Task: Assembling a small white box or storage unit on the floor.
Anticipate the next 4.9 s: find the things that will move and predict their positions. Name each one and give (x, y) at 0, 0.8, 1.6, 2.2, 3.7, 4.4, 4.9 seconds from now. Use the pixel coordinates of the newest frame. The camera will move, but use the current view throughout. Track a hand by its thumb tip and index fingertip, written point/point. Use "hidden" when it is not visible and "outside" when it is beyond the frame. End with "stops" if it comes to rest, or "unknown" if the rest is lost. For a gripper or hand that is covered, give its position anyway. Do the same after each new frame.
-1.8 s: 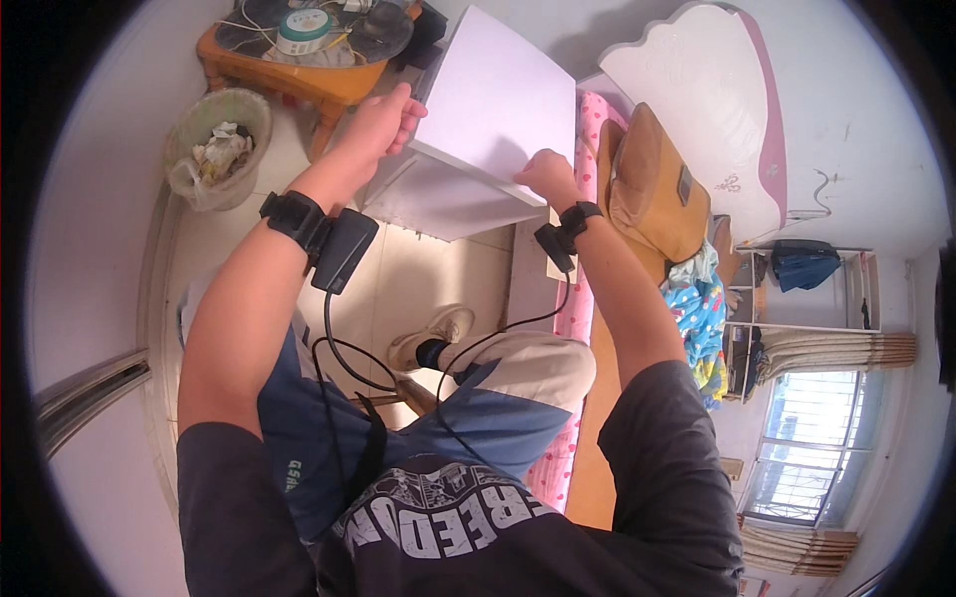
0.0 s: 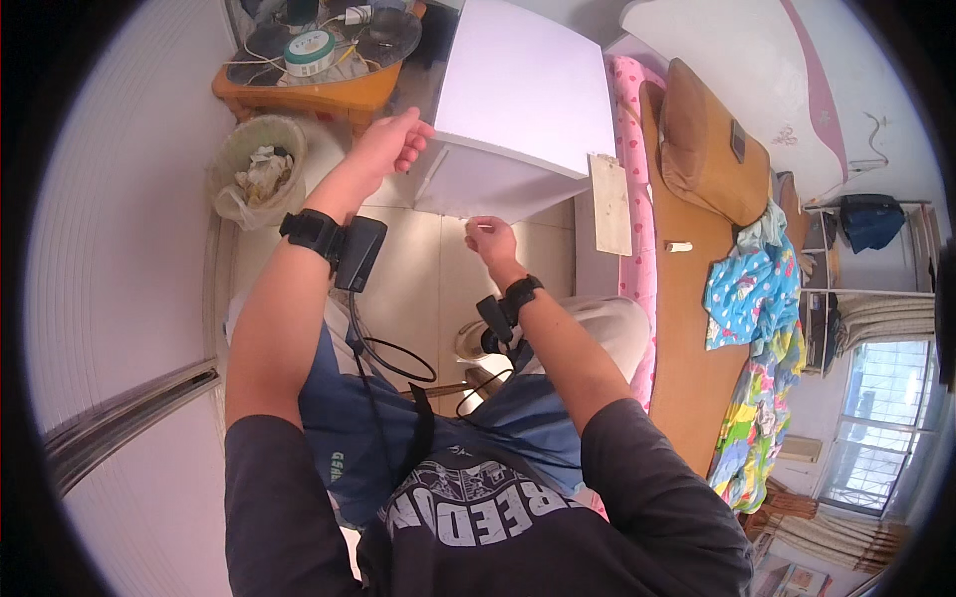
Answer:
small thin pale stick: (484, 225) (455, 251) (474, 240) (492, 190) (490, 186) (518, 200) (551, 184)
left hand: (416, 113)/(432, 137) (454, 263)/(451, 245) (472, 237)/(470, 241) (494, 183)/(491, 188) (490, 182)/(489, 186) (519, 199)/(515, 205) (553, 184)/(548, 189)
right hand: (467, 226)/(467, 227) (464, 246)/(463, 254) (543, 252)/(535, 250) (505, 296)/(507, 300) (505, 299)/(510, 329) (509, 296)/(507, 320) (505, 300)/(507, 328)

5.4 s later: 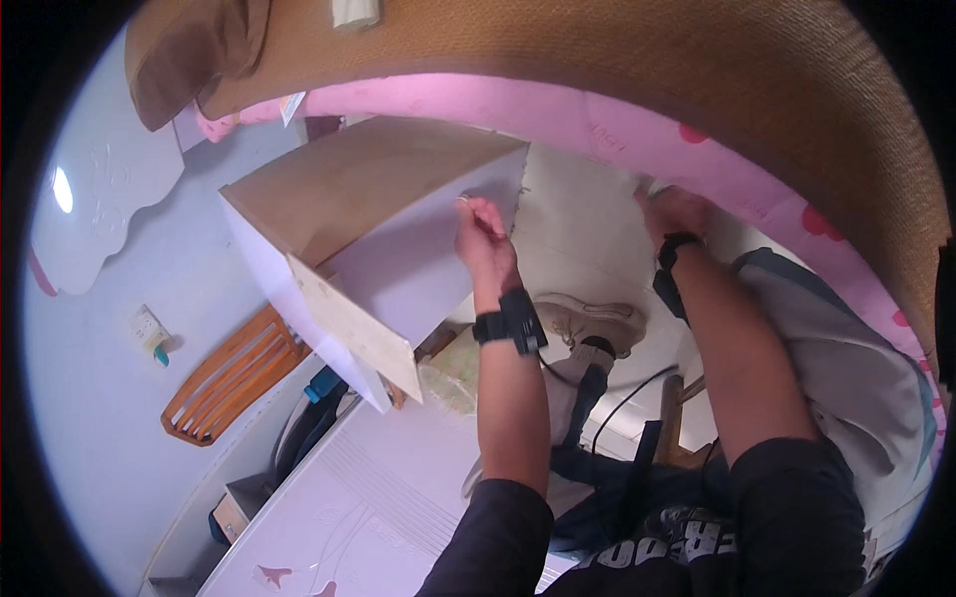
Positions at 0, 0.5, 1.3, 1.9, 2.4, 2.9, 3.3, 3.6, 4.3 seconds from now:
small thin pale stick: (463, 199) (432, 202) (471, 185) (534, 162) (526, 194) (520, 223) (515, 243) (511, 202) (524, 203)
left hand: (457, 208)/(470, 204) (425, 211)/(437, 209) (469, 186)/(478, 186) (507, 166)/(518, 163) (529, 138)/(537, 142) (524, 177)/(527, 181) (510, 243)/(511, 243) (514, 210)/(515, 211) (512, 219)/(516, 219)
right hand: (637, 192)/(688, 178) (635, 193)/(689, 190) (640, 191)/(676, 187) (640, 182)/(669, 163) (646, 187)/(677, 174) (647, 193)/(700, 196) (650, 192)/(706, 194) (647, 192)/(704, 193) (641, 193)/(698, 190)

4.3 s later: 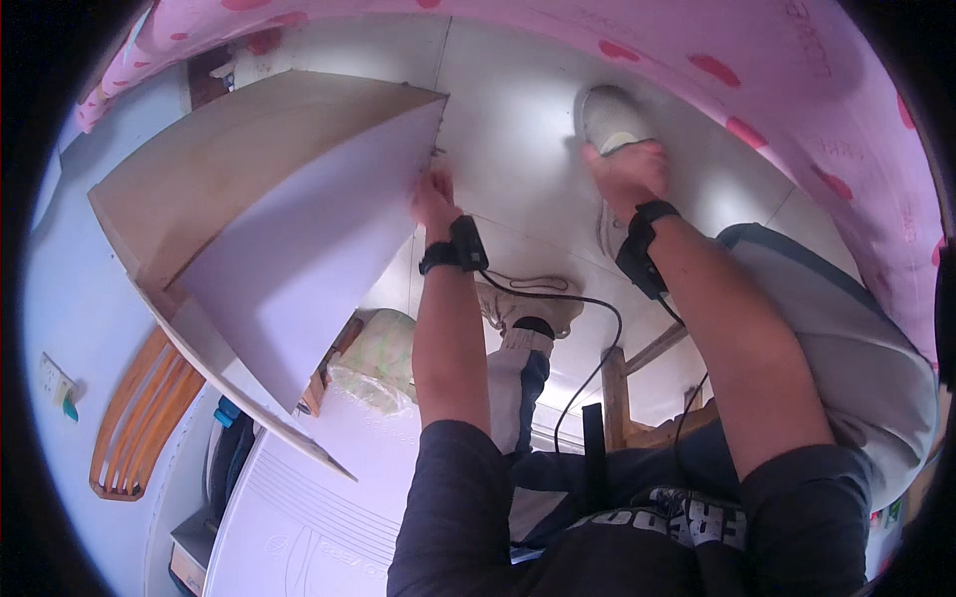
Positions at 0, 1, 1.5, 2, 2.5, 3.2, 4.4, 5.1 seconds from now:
small thin pale stick: (423, 170) (407, 228) (420, 211) (421, 160) (435, 112) (428, 157) (392, 213) (402, 217)
left hand: (410, 190)/(414, 190) (406, 223)/(410, 222) (416, 201)/(417, 203) (432, 159)/(434, 163) (435, 121)/(436, 128) (424, 167)/(428, 168) (417, 207)/(419, 207) (415, 219)/(415, 217)

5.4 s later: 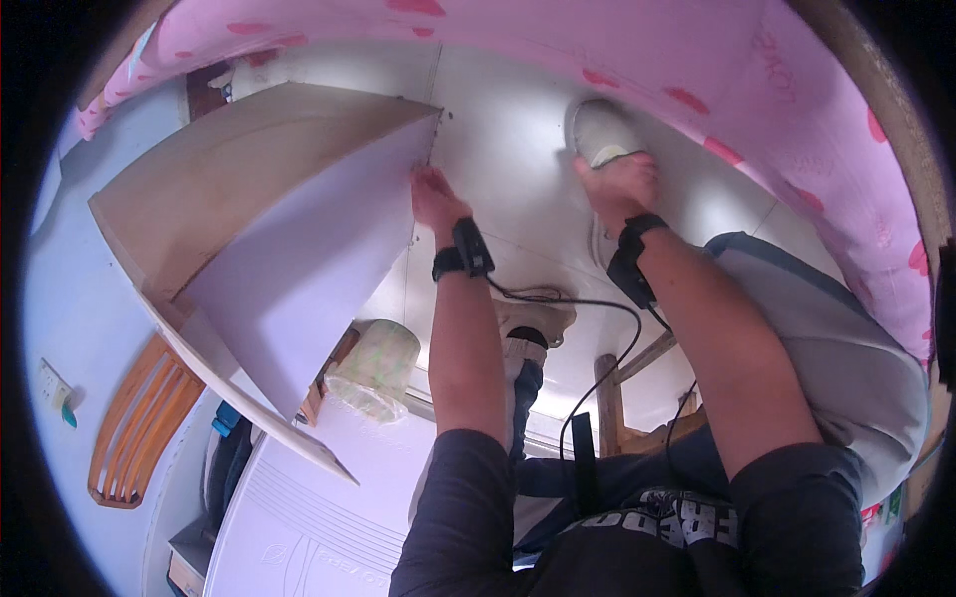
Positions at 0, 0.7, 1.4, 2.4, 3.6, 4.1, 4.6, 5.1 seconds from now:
small thin pale stick: (417, 167) (452, 182) (395, 360) hidden hidden hidden hidden hidden
thin white toilet paper roll: hidden hidden hidden hidden hidden hidden (430, 520) (384, 519)
left hand: (426, 180)/(430, 180) (445, 194)/(448, 190) (393, 372)/(395, 356) (320, 463)/(310, 455) (329, 441)/(320, 424) (323, 442)/(319, 422) (437, 394)/(437, 370) (402, 409)/(391, 386)
right hand: (586, 163)/(647, 166) (585, 159)/(646, 159) (605, 180)/(625, 162) (549, 230)/(544, 223) unknown

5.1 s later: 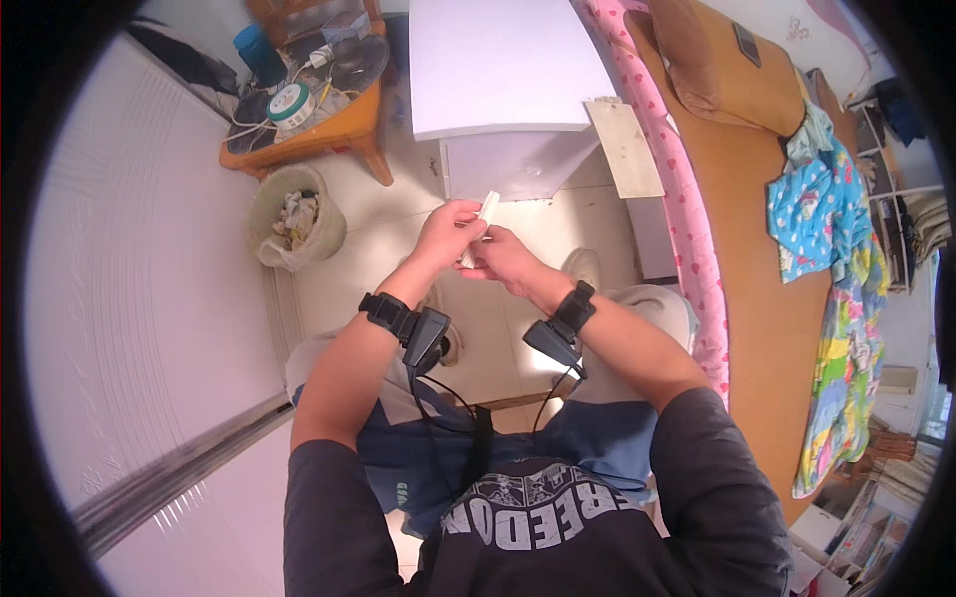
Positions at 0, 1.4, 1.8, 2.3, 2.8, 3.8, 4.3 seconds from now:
thin white toilet paper roll: (484, 219) (523, 212) (531, 206) (535, 206) (541, 210) stops
left hand: (482, 223)/(478, 211) (459, 196)/(469, 189) (461, 179)/(469, 183) (443, 174)/(450, 172) (466, 185)/(464, 185) (467, 188)/(463, 184) (462, 190)/(456, 185)
right hand: (472, 247)/(466, 242) (519, 193)/(502, 200) (520, 187)/(508, 196) (515, 192)/(509, 199) (521, 190)/(514, 195) (533, 188)/(519, 198) (538, 191)/(522, 200)

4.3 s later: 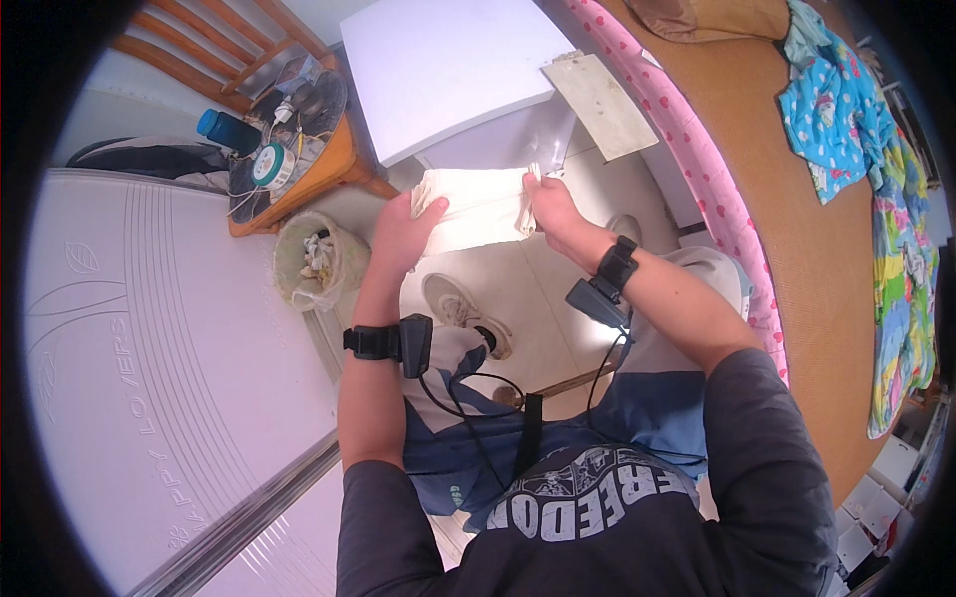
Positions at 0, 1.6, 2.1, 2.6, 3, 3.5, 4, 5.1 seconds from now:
thin white toilet paper roll: (532, 197) (710, 132) stops
white toilet paper sheet: (474, 207) (575, 212) (535, 235) (562, 184) (532, 178) (502, 185) (518, 170) (487, 225)
left hand: (443, 202)/(440, 197) (543, 225)/(540, 213) (496, 246)/(490, 244) (460, 227)/(462, 233) (478, 244)/(478, 248) (473, 233)/(476, 238) (477, 232)/(481, 237) (468, 227)/(476, 222)
right hand: (528, 174)/(517, 188) (651, 209)/(650, 208) (531, 238)/(531, 235) (558, 199)/(559, 201) (522, 170)/(520, 172) (503, 176)/(506, 177) (511, 173)/(520, 170) (492, 217)/(492, 218)

